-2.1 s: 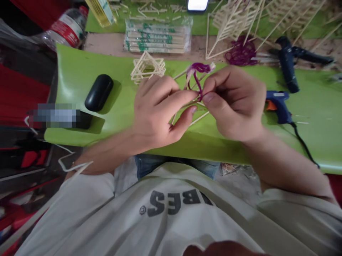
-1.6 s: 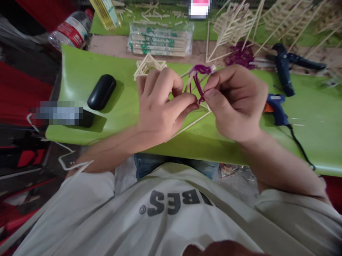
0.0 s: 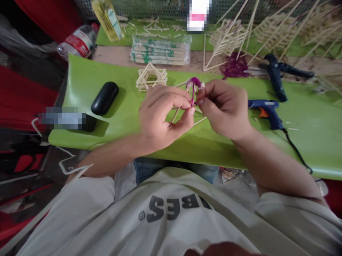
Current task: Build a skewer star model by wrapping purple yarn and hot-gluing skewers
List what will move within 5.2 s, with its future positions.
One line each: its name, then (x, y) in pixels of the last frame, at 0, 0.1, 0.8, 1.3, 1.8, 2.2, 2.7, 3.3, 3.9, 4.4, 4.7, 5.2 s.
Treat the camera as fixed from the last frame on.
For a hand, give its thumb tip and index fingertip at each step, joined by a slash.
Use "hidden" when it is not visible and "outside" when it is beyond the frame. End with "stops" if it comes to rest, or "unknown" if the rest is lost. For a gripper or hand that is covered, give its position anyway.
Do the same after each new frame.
skewer frame tied with purple yarn: (191, 104) (192, 101) (190, 100) (189, 98) (189, 96) (189, 96) (189, 94) (191, 96) stops
left hand: (196, 108)/(190, 113) (195, 111)/(191, 116) (189, 99)/(191, 99) (189, 102)/(191, 102) (197, 104)/(192, 102) (195, 103)/(192, 106) (192, 99)/(188, 103) (188, 99)/(191, 100) (192, 106)/(195, 109) (191, 97)/(188, 106) (195, 97)/(187, 110) (195, 100)/(184, 110)
right hand: (192, 102)/(196, 104) (193, 100)/(197, 104) (199, 105)/(196, 107) (200, 104)/(197, 104) (198, 102)/(188, 101) (198, 100)/(198, 100) (190, 106)/(186, 102) (196, 103)/(193, 104) (195, 106)/(191, 100) (191, 111)/(186, 101) (192, 108)/(191, 108) (194, 108)/(192, 106)

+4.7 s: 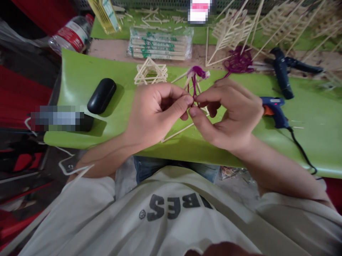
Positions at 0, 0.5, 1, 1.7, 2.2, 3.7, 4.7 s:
left hand: (198, 94)/(190, 108) (199, 98)/(186, 109) (199, 95)/(190, 109) (199, 96)/(183, 106) (195, 98)/(186, 111) (199, 112)/(192, 110) (208, 105)/(197, 108)
right hand: (195, 107)/(194, 107) (197, 106)/(195, 105) (197, 105)/(193, 109) (195, 109)/(190, 108) (200, 108)/(190, 111) (199, 109)/(199, 110) (192, 114)/(197, 118)

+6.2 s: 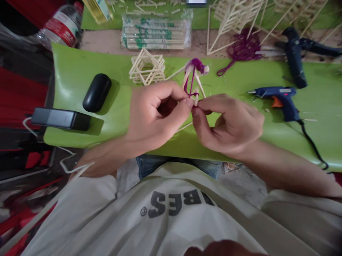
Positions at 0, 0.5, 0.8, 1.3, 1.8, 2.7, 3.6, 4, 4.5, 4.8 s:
skewer frame tied with purple yarn: (191, 91) (190, 91) (189, 91) (186, 96) (185, 95) (181, 101) (179, 100) stops
left hand: (190, 99)/(189, 113) (190, 109)/(192, 110) (191, 106)/(186, 112) (182, 85)/(176, 95) (166, 103)/(178, 92) (170, 110)/(185, 113) (168, 106)/(174, 112) (168, 107)/(168, 116) (166, 106)/(168, 116) (165, 109)/(167, 115)
right hand: (199, 107)/(195, 113) (197, 108)/(193, 113) (195, 111)/(191, 109) (199, 99)/(195, 101) (200, 100)/(196, 103) (196, 103)/(194, 102) (190, 102)/(185, 107) stops

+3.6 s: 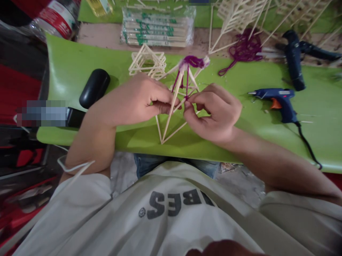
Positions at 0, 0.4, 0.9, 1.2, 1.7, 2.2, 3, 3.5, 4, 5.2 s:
left hand: (169, 105)/(175, 111) (170, 105)/(168, 115) (167, 104)/(169, 115) (166, 107)/(168, 113) (172, 102)/(169, 113) (171, 108)/(174, 115) (170, 107)/(173, 116) (168, 110)/(174, 112) (180, 98)/(180, 93) (188, 91)/(180, 94)
right hand: (192, 101)/(187, 106) (191, 102)/(187, 107) (189, 102)/(186, 108) (190, 102)/(185, 108) (191, 105)/(185, 109) (188, 105)/(182, 99) (186, 100)/(182, 103) (184, 107)/(180, 98) (185, 104)/(181, 99) (185, 101)/(184, 106)

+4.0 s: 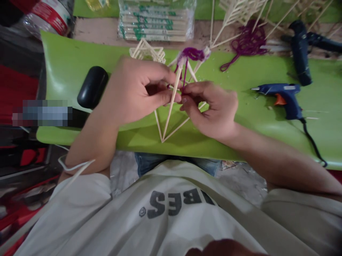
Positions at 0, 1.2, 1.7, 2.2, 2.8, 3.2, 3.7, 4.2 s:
left hand: (180, 96)/(180, 90) (188, 87)/(180, 90) (171, 103)/(177, 103) (172, 81)/(177, 81) (178, 96)/(181, 75) (182, 92)/(180, 79) (177, 87)/(175, 80) (183, 83)/(178, 86)
right hand: (185, 101)/(181, 96) (185, 98)/(185, 103) (194, 103)/(184, 95) (217, 91)/(207, 91) (200, 100)/(190, 96) (207, 98)/(200, 94) (213, 90)/(207, 89) (206, 98)/(200, 97)

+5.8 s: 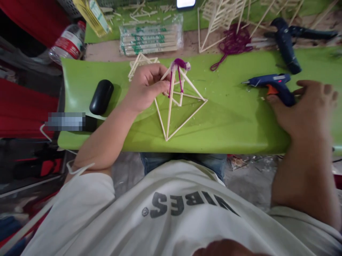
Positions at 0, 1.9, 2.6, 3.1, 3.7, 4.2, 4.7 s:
blue hot glue gun: (275, 84) (235, 88) (228, 91) stops
left hand: (176, 82)/(172, 87) (172, 90)/(169, 90) (173, 90)/(174, 92) (175, 90)/(175, 92) (173, 91)/(174, 91) (174, 90)/(175, 92) (175, 88)/(174, 93)
right hand: (257, 99)/(290, 85) (213, 110)/(213, 109) (210, 112)/(212, 113) (209, 112)/(220, 118) (208, 111)/(213, 115) (207, 112)/(211, 115) (206, 113)/(213, 117)

